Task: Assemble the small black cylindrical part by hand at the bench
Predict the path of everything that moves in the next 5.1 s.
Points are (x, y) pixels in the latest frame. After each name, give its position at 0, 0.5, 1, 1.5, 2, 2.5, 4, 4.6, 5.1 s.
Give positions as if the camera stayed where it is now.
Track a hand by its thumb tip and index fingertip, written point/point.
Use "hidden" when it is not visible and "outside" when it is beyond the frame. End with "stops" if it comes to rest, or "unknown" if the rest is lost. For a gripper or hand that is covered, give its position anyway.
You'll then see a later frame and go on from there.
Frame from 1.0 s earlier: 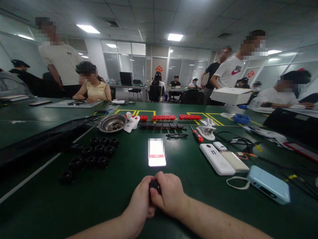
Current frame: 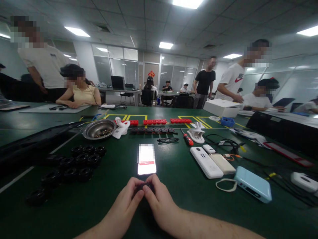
left hand: (147, 187)/(147, 189) (140, 181)/(144, 189) (137, 180)/(142, 187) (141, 182)/(143, 187) (141, 181)/(143, 185) (141, 181)/(144, 184) stops
right hand: (145, 187)/(146, 188) (140, 201)/(142, 184) (141, 197)/(144, 182) (142, 199)/(142, 178) (143, 197)/(145, 177) (144, 195)/(143, 178) (143, 196)/(142, 173) (143, 195)/(143, 177) (144, 194)/(142, 175)

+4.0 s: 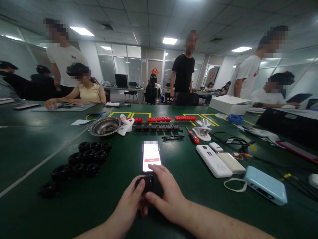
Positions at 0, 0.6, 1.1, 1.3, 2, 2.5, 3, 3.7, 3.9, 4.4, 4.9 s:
right hand: (149, 193)/(148, 170) (149, 191)/(149, 174) (150, 190)/(148, 172) (150, 188)/(148, 178) (151, 190)/(146, 176) (151, 188)/(147, 177) (151, 189)/(146, 177) (152, 193)/(146, 176) (151, 187)/(150, 176) (152, 186)/(151, 172) (151, 190)/(147, 172)

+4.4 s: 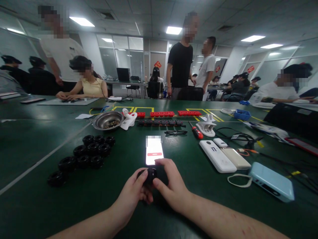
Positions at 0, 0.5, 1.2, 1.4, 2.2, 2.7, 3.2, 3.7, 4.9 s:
right hand: (155, 179)/(154, 165) (154, 183)/(150, 166) (154, 179)/(153, 170) (155, 181)/(150, 168) (154, 177)/(154, 170) (154, 181)/(154, 168) (156, 181)/(155, 165) (155, 181)/(147, 171) (155, 181)/(151, 170)

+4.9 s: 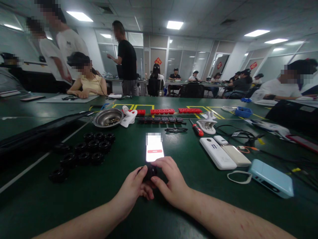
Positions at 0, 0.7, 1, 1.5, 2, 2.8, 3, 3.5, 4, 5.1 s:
right hand: (155, 177)/(151, 167) (155, 177)/(150, 167) (155, 176)/(154, 161) (156, 179)/(151, 163) (156, 177)/(149, 166) (155, 174)/(149, 161) (155, 175)/(153, 160) (154, 179)/(150, 162) (155, 178)/(151, 161) (154, 179)/(149, 164)

